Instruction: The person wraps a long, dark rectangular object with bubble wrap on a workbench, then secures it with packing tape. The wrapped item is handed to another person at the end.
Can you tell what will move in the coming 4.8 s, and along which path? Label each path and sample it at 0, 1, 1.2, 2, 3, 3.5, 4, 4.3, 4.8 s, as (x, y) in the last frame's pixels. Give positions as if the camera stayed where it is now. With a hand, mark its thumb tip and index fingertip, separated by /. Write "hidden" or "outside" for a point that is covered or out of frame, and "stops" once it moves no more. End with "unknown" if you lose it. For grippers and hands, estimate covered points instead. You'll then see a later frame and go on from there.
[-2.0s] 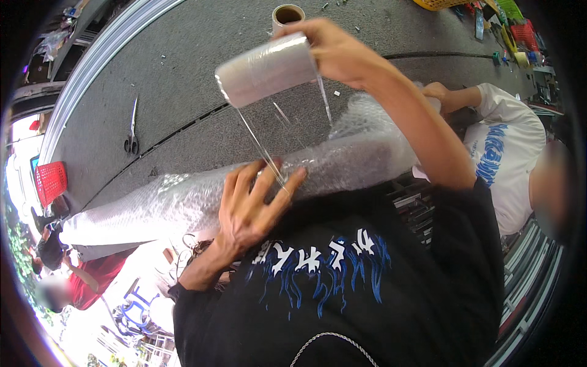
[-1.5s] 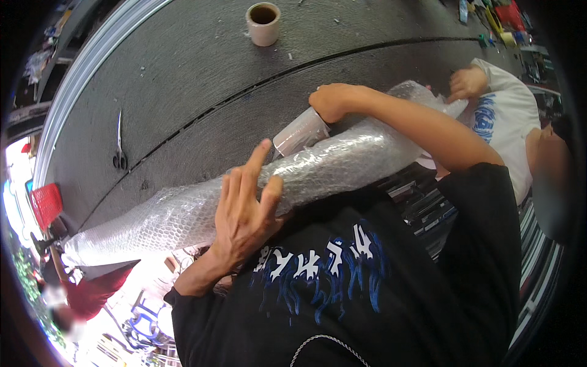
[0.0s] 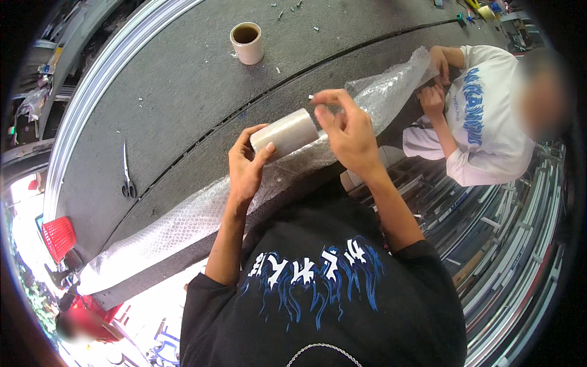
long bubble-wrapped package: (261, 182) (259, 171) (257, 169) (255, 163) (248, 150) (244, 155) (241, 164) (235, 164) (240, 169)
roll of clear wrapping film: (284, 135) (279, 121) (263, 123) (276, 125) (259, 103) (264, 115) (275, 124) (267, 108) (253, 114)
left hand: (275, 147)/(266, 128) (265, 193)/(251, 156) (257, 196)/(244, 157) (282, 146)/(258, 109) (257, 171)/(241, 137) (250, 176)/(234, 142) (265, 175)/(241, 137) (278, 158)/(244, 121) (257, 179)/(243, 148)
right hand: (303, 120)/(307, 107) (313, 145)/(317, 128) (290, 147)/(289, 122) (295, 114)/(299, 121) (321, 144)/(317, 147) (283, 143)/(284, 117) (286, 137)/(281, 129) (273, 103)/(287, 82) (245, 140)/(250, 108)

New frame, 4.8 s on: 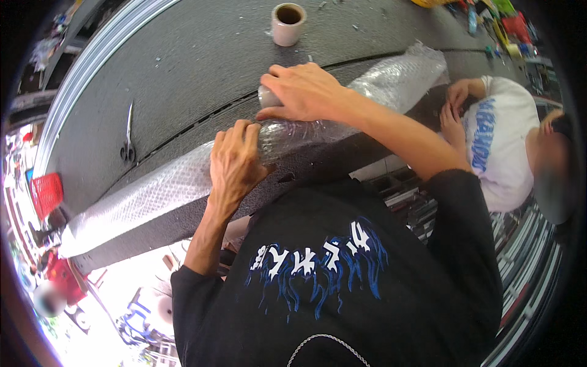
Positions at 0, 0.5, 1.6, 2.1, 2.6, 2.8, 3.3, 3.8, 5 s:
long bubble-wrapped package: (252, 149) (273, 166) (236, 168) (225, 162) (220, 173) (218, 172) (228, 183) (224, 179) (203, 176)
roll of clear wrapping film: (277, 96) (305, 60) (343, 63) (343, 63) (343, 63) (343, 63) (343, 63) (344, 61) (237, 154)
left hand: (266, 162)/(258, 128) (276, 179)/(271, 149) (267, 190)/(255, 147) (286, 180)/(254, 123) (224, 177)/(249, 120) (223, 180)/(248, 135) (225, 200)/(249, 179) (241, 196)/(243, 174) (236, 158)/(234, 126)
right hand: (262, 120)/(273, 89) (290, 69)/(297, 42) (295, 171)/(297, 149) (265, 185)/(242, 164) (269, 190)/(246, 137) (261, 187)/(257, 116) (256, 217)/(235, 157) (337, 82)/(355, 58) (242, 179)/(219, 130)

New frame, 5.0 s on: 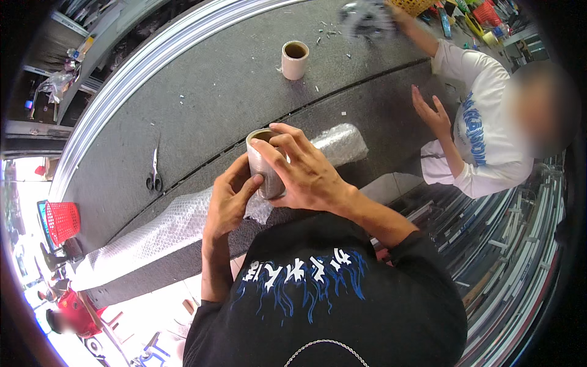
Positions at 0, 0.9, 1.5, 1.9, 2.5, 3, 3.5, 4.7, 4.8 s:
long bubble-wrapped package: (225, 204) (225, 204) (225, 204) (225, 204) (249, 202) (250, 199) (246, 202) (233, 182) (235, 190)
roll of clear wrapping film: (266, 163) (244, 135) (249, 122) (310, 117) (309, 128) (310, 118) (310, 120) (320, 223) (325, 232)
left hand: (262, 173)/(257, 148) (249, 142)/(232, 121) (234, 132)/(236, 131) (299, 162)/(297, 160) (310, 180)/(311, 160) (296, 198)/(314, 162) (278, 191)/(312, 167) (266, 175)/(259, 151) (282, 181)/(280, 148)
right hand: (268, 194)/(252, 139) (250, 151)/(239, 109) (263, 142)/(228, 100) (321, 123)/(302, 103) (317, 129)/(309, 125) (318, 122)/(321, 116) (311, 125)/(313, 113) (317, 216)/(309, 200) (331, 229)/(325, 211)

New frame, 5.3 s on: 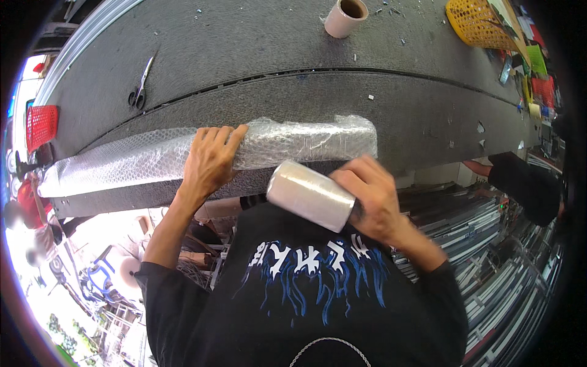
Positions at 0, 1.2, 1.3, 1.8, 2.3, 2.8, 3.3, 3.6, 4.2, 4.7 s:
long bubble-wrapped package: (216, 151) (207, 174) (200, 197) (205, 140) (204, 189) (197, 141) (185, 150) (186, 164) (205, 193) (197, 194)
roll of clear wrapping film: (311, 195) (227, 50) (230, 77) (275, 193) (214, 77) (266, 197) (258, 168) (234, 103) (229, 182) (230, 241)
left hand: (237, 160)/(244, 126) (185, 165)/(182, 148) (162, 179)/(155, 167) (213, 137)/(216, 112) (185, 181)/(182, 159) (211, 152)/(204, 115) (251, 194)/(238, 140) (204, 168)/(200, 138) (215, 228)/(195, 224) (219, 254)/(228, 224)
right hand: (331, 195)/(334, 177) (262, 70)/(244, 41) (248, 85)/(229, 69) (275, 195)/(281, 171) (243, 90)/(226, 64) (271, 201)/(267, 189) (276, 158)/(262, 142) (246, 111)/(224, 86) (275, 200)/(269, 198) (250, 171)/(225, 164)

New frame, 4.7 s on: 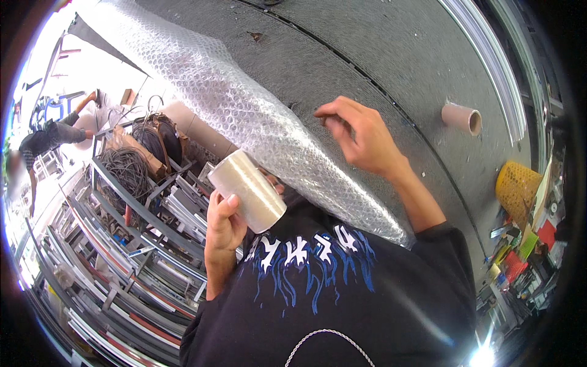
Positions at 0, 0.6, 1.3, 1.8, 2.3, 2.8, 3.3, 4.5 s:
long bubble-wrapped package: (252, 124) (252, 124) (225, 93) (211, 98) (201, 84) (201, 84) (181, 62) (183, 77)
roll of clear wrapping film: (248, 191) (251, 169) (280, 102) (246, 127) (213, 156) (230, 102) (251, 53) (178, 143)
left hand: (234, 197)/(252, 172) (191, 119)/(218, 122) (230, 111)/(240, 97) (233, 130)/(249, 119) (184, 150)/(215, 133) (179, 93)/(197, 97) (171, 66)/(194, 60) (163, 144)/(186, 130)
right hand: (322, 150)/(306, 125) (261, 174)/(231, 159) (292, 133)/(284, 99) (268, 147)/(259, 116) (265, 141)/(231, 111) (242, 107)/(220, 84) (266, 59)/(254, 29) (253, 103)/(249, 100)

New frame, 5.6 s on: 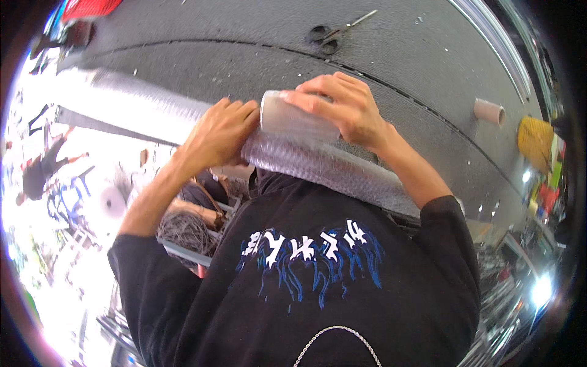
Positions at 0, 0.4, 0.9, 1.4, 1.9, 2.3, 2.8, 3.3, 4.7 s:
long bubble-wrapped package: (243, 145) (191, 140) (138, 137) (179, 151) (192, 115) (155, 128) (108, 133) (66, 119) hidden
roll of clear wrapping film: (299, 117) (277, 137) (258, 169) (242, 195) (236, 185) (219, 213) (167, 194) (87, 155) (17, 138)
left hand: (243, 153)/(258, 121) (237, 153)/(242, 138) (239, 143)/(243, 132) (208, 158)/(203, 128) (229, 186)/(241, 175) (202, 217)/(223, 188) (148, 202)/(170, 170) (74, 158)/(96, 146) unknown
right hand: (304, 116)/(285, 103) (292, 147)/(286, 129) (287, 146)/(275, 121) (266, 201)/(245, 176) (275, 177)/(259, 156) (276, 153)/(272, 162) (213, 181)/(218, 144) (116, 157)/(127, 133) (26, 129)/(27, 105)

